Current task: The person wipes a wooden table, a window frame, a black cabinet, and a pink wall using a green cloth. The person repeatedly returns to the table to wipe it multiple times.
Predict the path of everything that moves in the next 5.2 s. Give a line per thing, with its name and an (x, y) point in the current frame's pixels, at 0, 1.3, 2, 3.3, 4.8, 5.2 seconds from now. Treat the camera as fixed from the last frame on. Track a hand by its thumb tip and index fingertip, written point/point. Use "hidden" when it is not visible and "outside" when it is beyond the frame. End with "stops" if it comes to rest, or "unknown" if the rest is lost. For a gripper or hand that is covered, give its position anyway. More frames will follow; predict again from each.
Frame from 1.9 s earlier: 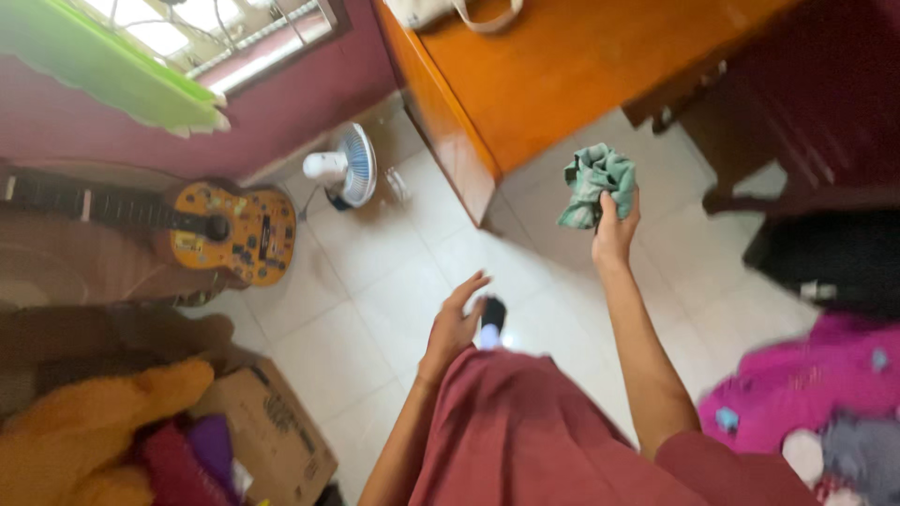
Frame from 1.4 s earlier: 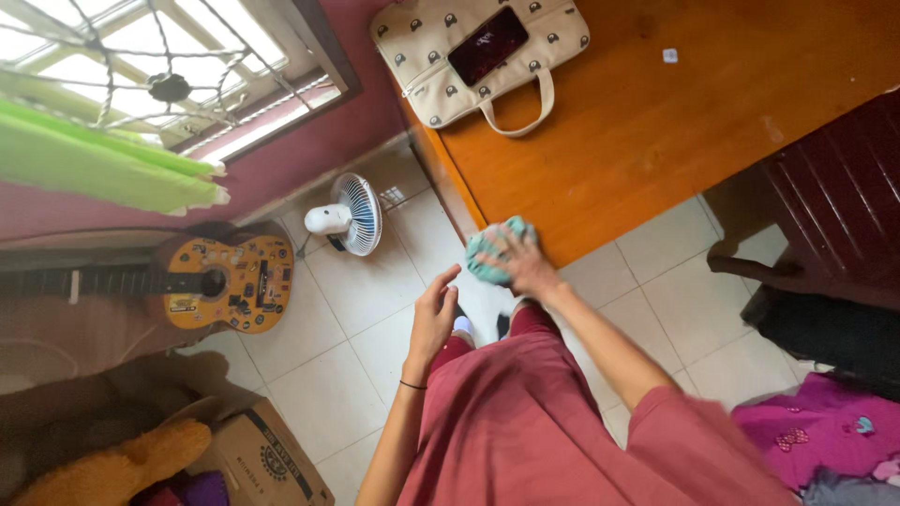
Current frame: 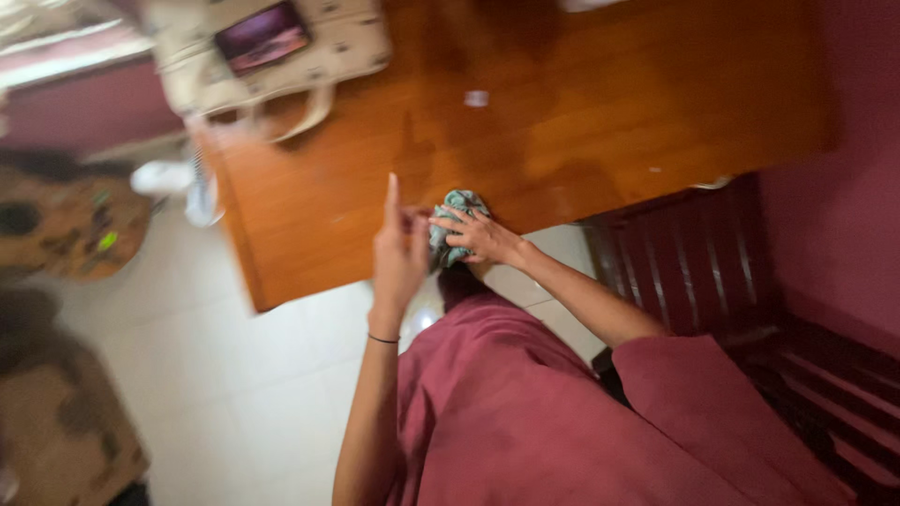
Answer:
green cloth: (457, 225) (409, 198) (395, 202) (379, 221) (336, 186) (302, 217)
left hand: (423, 215)/(384, 168) (454, 282)/(438, 270) (411, 232)/(399, 206) (435, 285)/(423, 274) (363, 197)/(341, 184) (338, 225)/(307, 227)
right hand: (450, 202)/(447, 181) (434, 203)/(416, 191) (507, 188)/(492, 187) (419, 231)/(395, 225) (469, 232)/(460, 226) (389, 130)/(380, 101)

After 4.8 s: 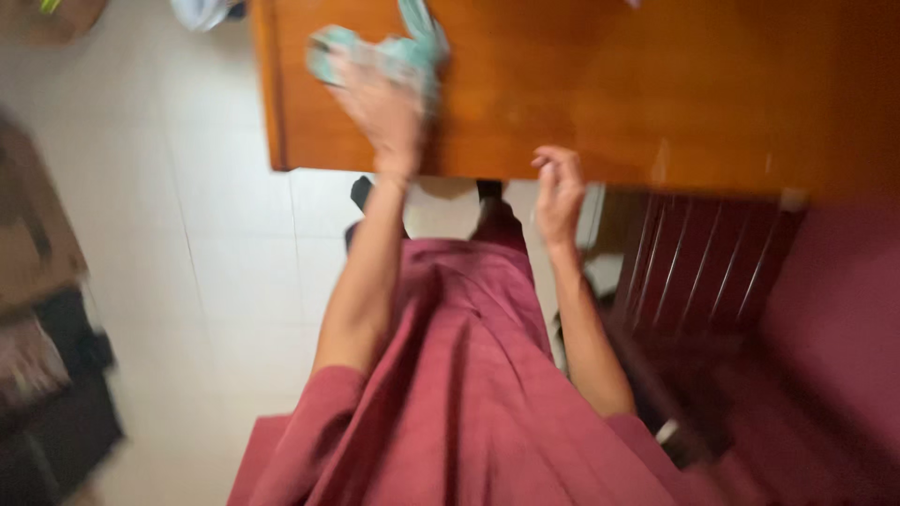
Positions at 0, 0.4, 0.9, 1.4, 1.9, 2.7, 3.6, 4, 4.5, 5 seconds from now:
green cloth: (387, 59) (335, 87) (310, 120) (333, 81) (467, 100) (374, 120) (546, 101) (338, 95) (379, 85) (503, 115)
left hand: (418, 84)/(394, 57) (377, 112)/(339, 103) (342, 131)/(299, 141) (348, 103)/(325, 66) (283, 131)/(275, 100) (411, 142)/(414, 103) (514, 116)/(481, 70) (338, 152)/(308, 119) (368, 156)/(377, 120) (435, 163)/(439, 108)
right hand: (543, 171)/(534, 160) outside (477, 11)/outside (509, 63)/(532, 24) (462, 131)/(475, 103) (435, 134)/(420, 106) (567, 132)/(557, 109) (368, 116)/(337, 90) (394, 130)/(399, 97) (500, 160)/(509, 136)

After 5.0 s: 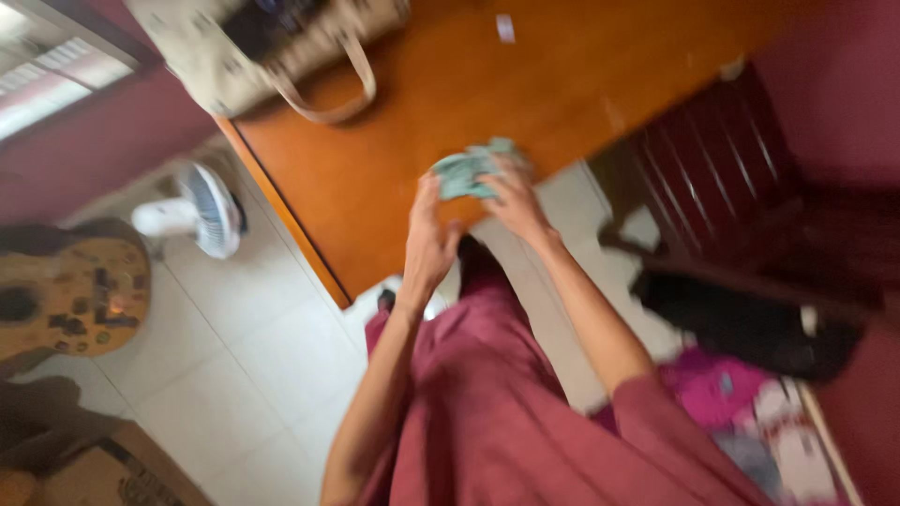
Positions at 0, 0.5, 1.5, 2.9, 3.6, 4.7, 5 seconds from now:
green cloth: (472, 170) (419, 171) (320, 193) (359, 141) (391, 228) (363, 206) (394, 202)
left hand: (447, 228)/(431, 189) (408, 215)/(371, 228) (357, 221)/(331, 194) (346, 202)/(353, 176) (343, 219)/(345, 211) (393, 265)/(371, 245) (478, 229)/(457, 194)
right hand: (490, 202)/(486, 182) (444, 179)/(428, 156) (453, 126)/(461, 101) (422, 297)/(449, 292) (334, 265)/(355, 236) (396, 226)/(384, 206) (448, 226)/(431, 202)

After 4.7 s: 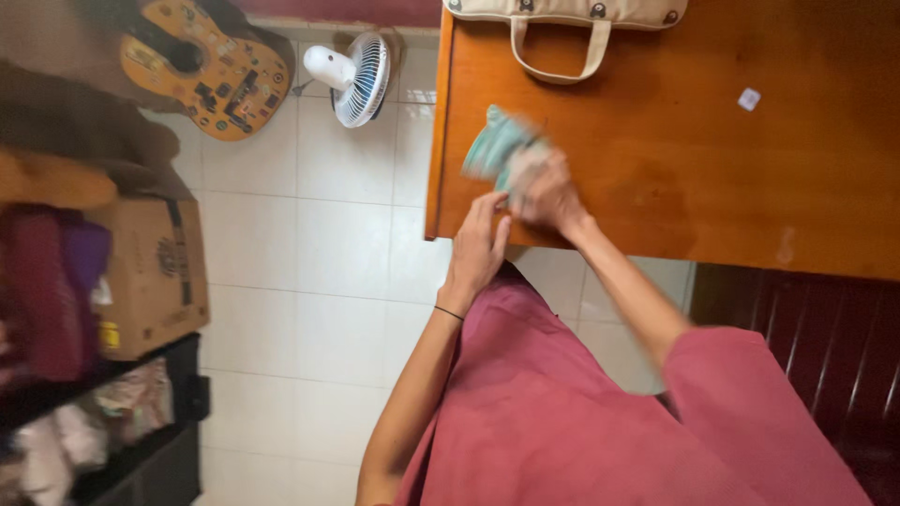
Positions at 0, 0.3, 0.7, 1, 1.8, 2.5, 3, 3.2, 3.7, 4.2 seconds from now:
green cloth: (505, 150) (531, 165) (693, 213) outside outside (568, 224) (566, 162) (511, 104) (654, 118) outside
left hand: (507, 216)/(502, 187) (598, 237)/(608, 195) (681, 253)/(700, 218) (771, 207)/(773, 170) (702, 249)/(662, 238) (586, 232)/(578, 192) (552, 184)/(573, 160) (546, 126)/(542, 85) (681, 159)/(700, 126) outside
right hand: (518, 186)/(521, 162) (558, 217)/(562, 188) (676, 258)/(687, 239) (825, 220)/(848, 212) outside (621, 183)/(605, 159) (696, 189)/(690, 174) (738, 237)/(735, 222) (763, 316)/(761, 305) (841, 244)/(896, 214)

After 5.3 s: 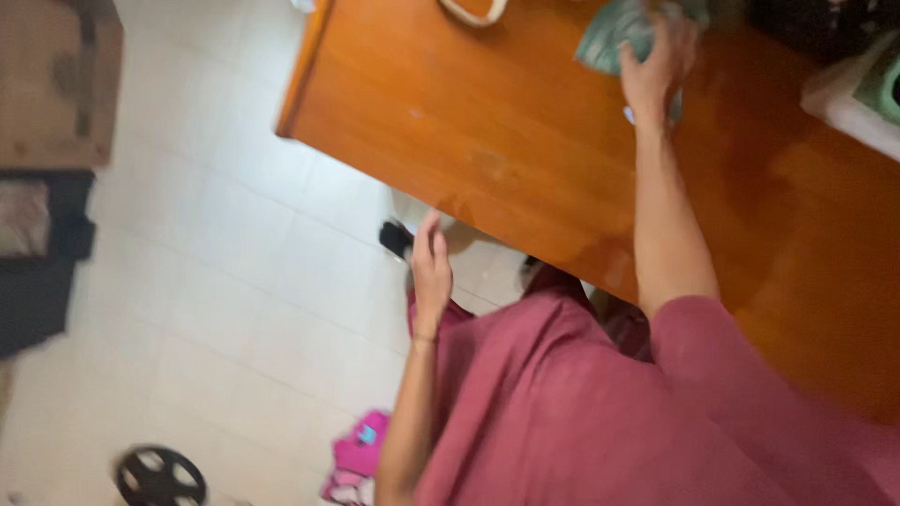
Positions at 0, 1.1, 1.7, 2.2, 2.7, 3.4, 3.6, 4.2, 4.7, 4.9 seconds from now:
green cloth: (636, 39) (379, 98) (435, 15) (391, 71) (351, 120) (390, 43) (414, 139) (498, 150) (599, 84) (671, 139)
left hand: (439, 236)/(437, 216) (291, 79)/(286, 27) outside outside outside (375, 77)/(388, 47) (385, 158)/(402, 135) (470, 149)/(492, 129) (573, 104)/(581, 65) (631, 167)/(660, 137)
right hand: (612, 60)/(635, 29) (388, 96)/(406, 74) (395, 24)/(417, 12) unknown

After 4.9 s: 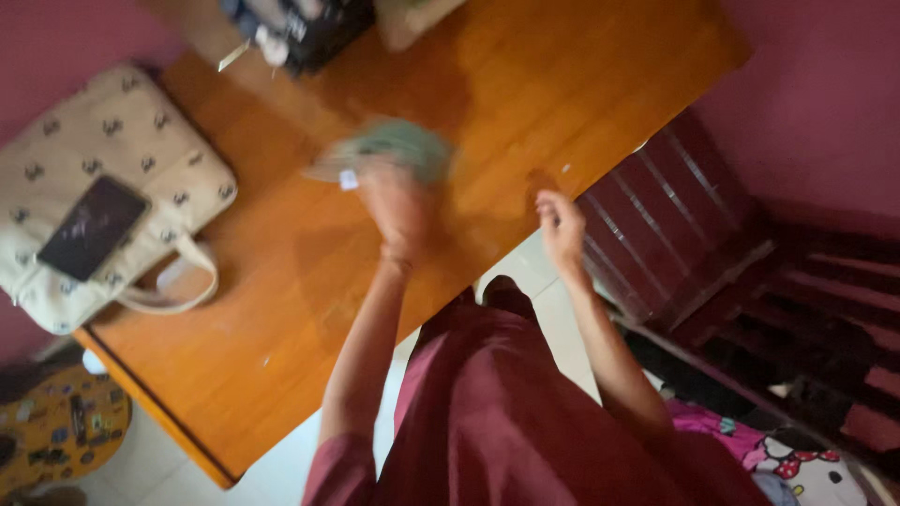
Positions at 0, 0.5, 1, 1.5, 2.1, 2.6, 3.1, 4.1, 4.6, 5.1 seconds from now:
green cloth: (391, 155) (582, 96) (485, 134) (319, 301) outside outside outside outside outside outside
left hand: (402, 192)/(384, 164) (562, 146)/(537, 117) (470, 266)/(450, 253) outside/(479, 492) outside outside outside outside outside outside
right hand: (545, 200)/(540, 192) (563, 154)/(571, 108) (511, 145)/(501, 116) (360, 291)/(327, 287) outside outside outside outside outside outside

